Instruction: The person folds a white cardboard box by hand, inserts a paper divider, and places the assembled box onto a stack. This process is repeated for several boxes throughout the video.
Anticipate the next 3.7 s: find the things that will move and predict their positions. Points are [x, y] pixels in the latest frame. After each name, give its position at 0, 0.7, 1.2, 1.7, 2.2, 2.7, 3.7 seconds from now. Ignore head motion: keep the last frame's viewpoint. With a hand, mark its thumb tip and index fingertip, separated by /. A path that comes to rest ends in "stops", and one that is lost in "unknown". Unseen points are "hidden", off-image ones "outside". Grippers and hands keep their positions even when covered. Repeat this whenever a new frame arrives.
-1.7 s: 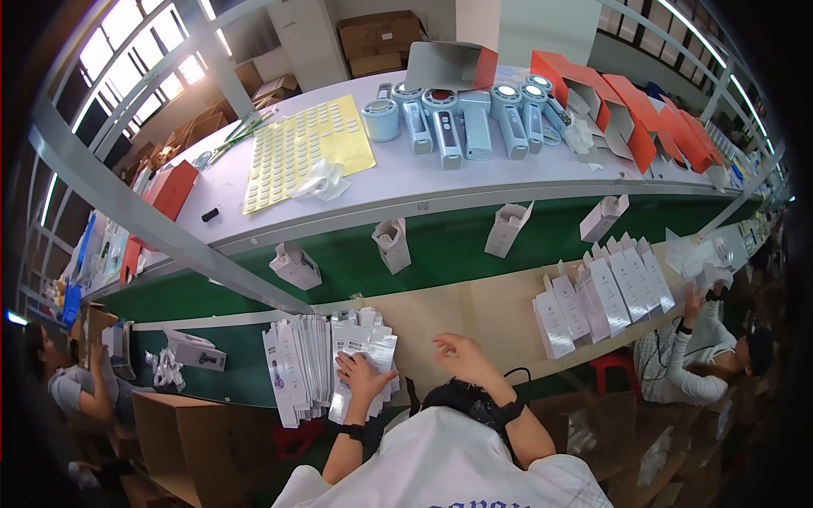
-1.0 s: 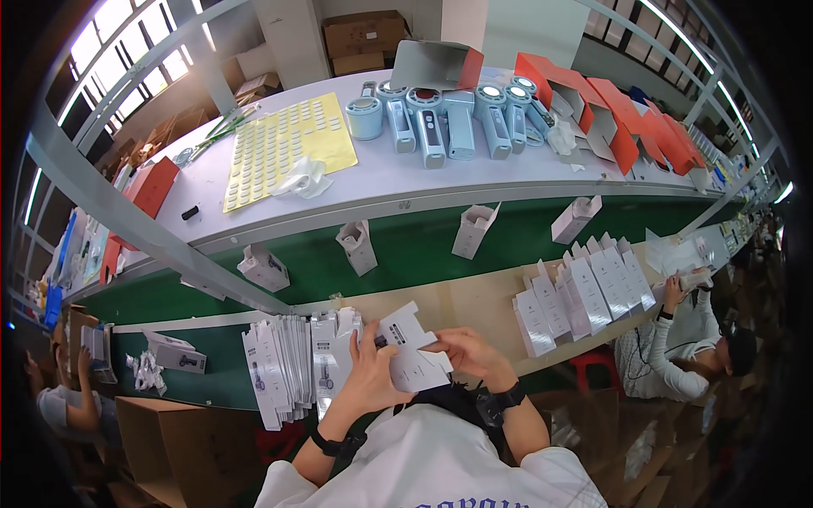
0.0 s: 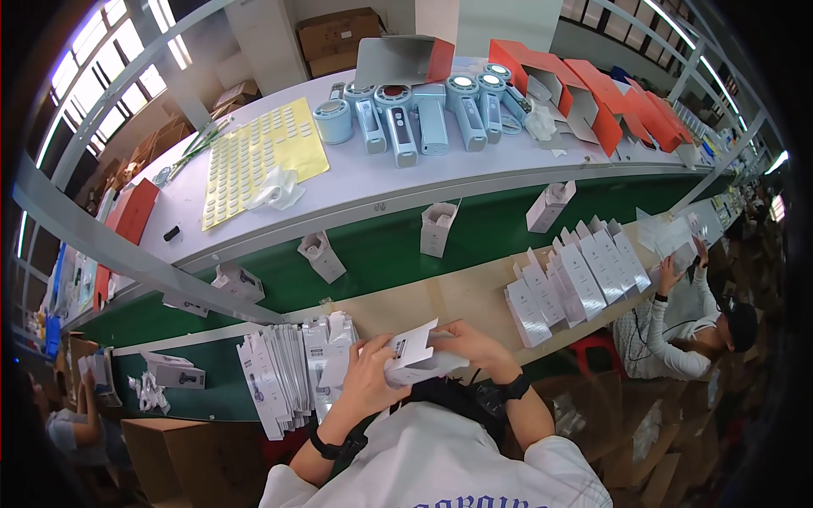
white cardboard box: [400, 357] [422, 331] [415, 339] [411, 345] [413, 347] [416, 349] [552, 297]
left hand: [407, 391]/[395, 350] [412, 350]/[392, 316] [397, 346]/[393, 321] [401, 347]/[401, 331] [407, 346]/[402, 327] [401, 338]/[402, 328] [371, 372]/[336, 353]
right hand: [433, 349]/[425, 333] [430, 342]/[437, 306] [438, 329]/[431, 301] [422, 344]/[419, 323] [420, 345]/[422, 324] [428, 338]/[424, 322] [494, 328]/[500, 308]

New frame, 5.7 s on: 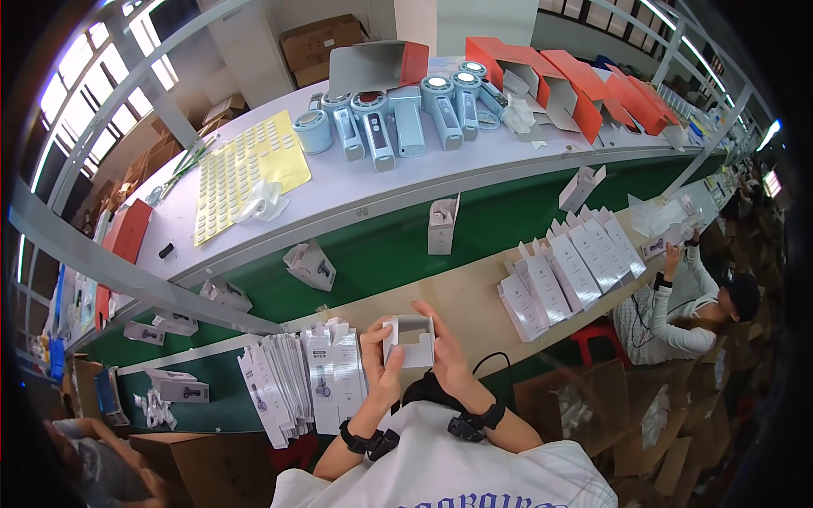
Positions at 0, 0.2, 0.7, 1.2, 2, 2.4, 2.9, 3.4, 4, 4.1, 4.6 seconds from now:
white cardboard box: [410, 343] [409, 348] [412, 350] [416, 350] [530, 294] stops
white cardboard box: [337, 373] [337, 373] [337, 373] [337, 373] [350, 359] [397, 362] [389, 360] [417, 329] [425, 341] [419, 340] [412, 342]
left hand: [397, 350]/[389, 330] [394, 349]/[393, 331] [406, 353]/[398, 337] [408, 357]/[399, 333] [378, 373]/[338, 340] [417, 400]/[405, 339] [421, 393]/[401, 326] [418, 356]/[388, 327] [421, 367]/[397, 329] [413, 360]/[391, 324] [405, 353]/[388, 313]
right hand: [425, 341]/[425, 308] [421, 344]/[416, 316] [418, 349]/[416, 324] [434, 339]/[426, 333] [484, 326]/[488, 310] [435, 359]/[423, 350] [431, 354]/[423, 337] [440, 341]/[445, 303] [424, 360]/[441, 303] [426, 359]/[439, 303] [428, 349]/[430, 307]

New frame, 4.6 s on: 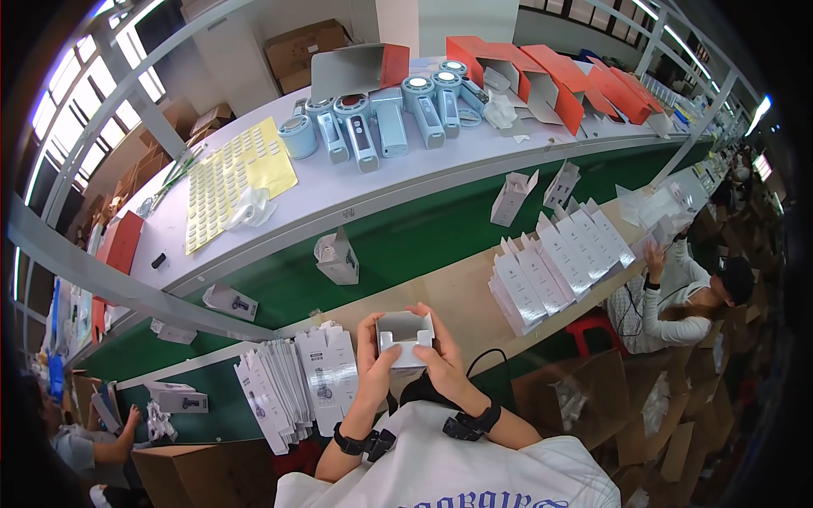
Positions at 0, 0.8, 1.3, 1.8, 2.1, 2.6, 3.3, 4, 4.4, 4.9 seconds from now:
white cardboard box: [404, 340] [407, 349] [405, 345] [408, 348] [407, 348] [408, 350] [487, 273] [545, 272] stops
white cardboard box: [329, 376] [329, 376] [329, 376] [329, 376] [329, 376] [329, 376] [331, 375] [382, 356] [382, 358] [389, 357]
left hand: [397, 352]/[378, 312] [396, 357]/[384, 331] [391, 354]/[392, 333] [392, 350]/[399, 340] [398, 352]/[398, 341] [402, 350]/[395, 338] [367, 353]/[332, 340] [405, 380]/[370, 330] [409, 394]/[397, 339] [413, 392]/[403, 336]
right hand: [419, 346]/[420, 305] [412, 345]/[412, 316] [417, 340]/[414, 319] [414, 342]/[409, 323] [417, 344]/[415, 321] [407, 347]/[413, 326] [486, 321]/[495, 293] [421, 340]/[411, 331] [432, 351]/[416, 343] [424, 353]/[419, 343]

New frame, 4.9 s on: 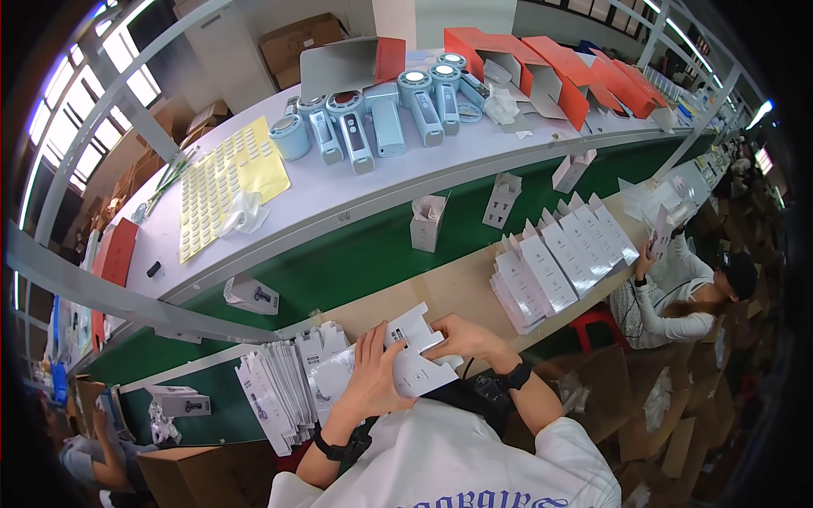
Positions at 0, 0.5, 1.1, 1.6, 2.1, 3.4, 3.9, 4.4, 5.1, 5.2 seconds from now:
white cardboard box: [387, 362] [410, 321] [418, 338] [413, 345] [413, 353] [526, 278] stops
white cardboard box: hidden [331, 381] [331, 381] [331, 381] [331, 381] [331, 371] [350, 365] [385, 362] [384, 327] [399, 328]
left hand: [413, 395]/[402, 341] [411, 352]/[379, 325] [401, 355]/[394, 318] [398, 360]/[390, 329] [396, 355]/[398, 336] [356, 372]/[316, 364] [380, 378]/[339, 350] [409, 402]/[391, 354] [399, 365]/[372, 338] [402, 356]/[374, 336]
right hand: [424, 356]/[418, 346] [429, 335]/[421, 306] [434, 339]/[431, 304] [425, 343]/[420, 309] [430, 347]/[415, 320] [524, 320]/[532, 296] [435, 346]/[433, 325] [436, 359]/[419, 350] [432, 338]/[415, 319] [419, 353]/[419, 316]

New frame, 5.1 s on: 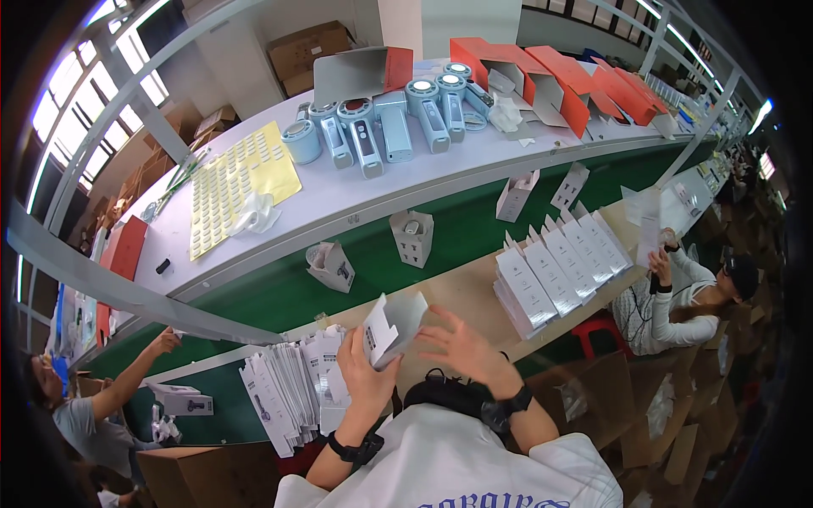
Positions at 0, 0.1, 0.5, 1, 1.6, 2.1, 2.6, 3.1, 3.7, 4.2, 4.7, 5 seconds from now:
white cardboard box: [391, 329] [407, 329] [418, 336] [415, 343] [418, 348] [424, 351] [431, 350] [412, 341] [421, 350] [414, 331] [495, 314] [508, 304]
left hand: [405, 366]/[380, 339] [408, 358]/[382, 337] [413, 352]/[388, 323] [398, 352]/[397, 329] [406, 351]/[402, 334] [403, 352]/[406, 331] [437, 366]/[416, 326] [421, 366]/[388, 327] [433, 372]/[402, 334] [441, 380]/[436, 347] [346, 377]/[335, 362] [337, 383]/[318, 369]
right hand: [438, 339]/[422, 320] [426, 353]/[426, 317] [424, 348]/[432, 308] [431, 337]/[420, 312] [421, 350]/[420, 324] [438, 333]/[434, 317] [434, 341]/[436, 319] [463, 325]/[452, 320] [449, 342]/[437, 344] [445, 342]/[441, 333] [494, 350]/[507, 332] [505, 337]/[519, 323]

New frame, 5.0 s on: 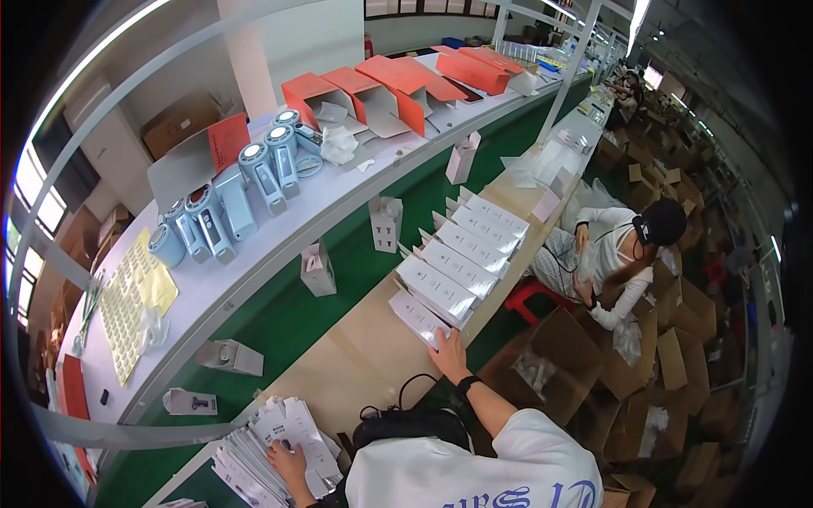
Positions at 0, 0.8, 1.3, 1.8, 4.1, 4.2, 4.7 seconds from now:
white cardboard box: [419, 317] [440, 291] [431, 296] stops
white cardboard box: [299, 444] [292, 441] [280, 422] [309, 423] [305, 403] [302, 406] [312, 408]
left hand: [299, 448]/[277, 442] [325, 439]/[281, 444] [334, 437]/[272, 407] [358, 443]/[304, 394] [314, 403]/[306, 385] stops
right hand: [432, 347]/[440, 329] [446, 321]/[456, 305] [326, 384]/[317, 378] [341, 409]/[325, 402] [335, 388]/[321, 370] stops

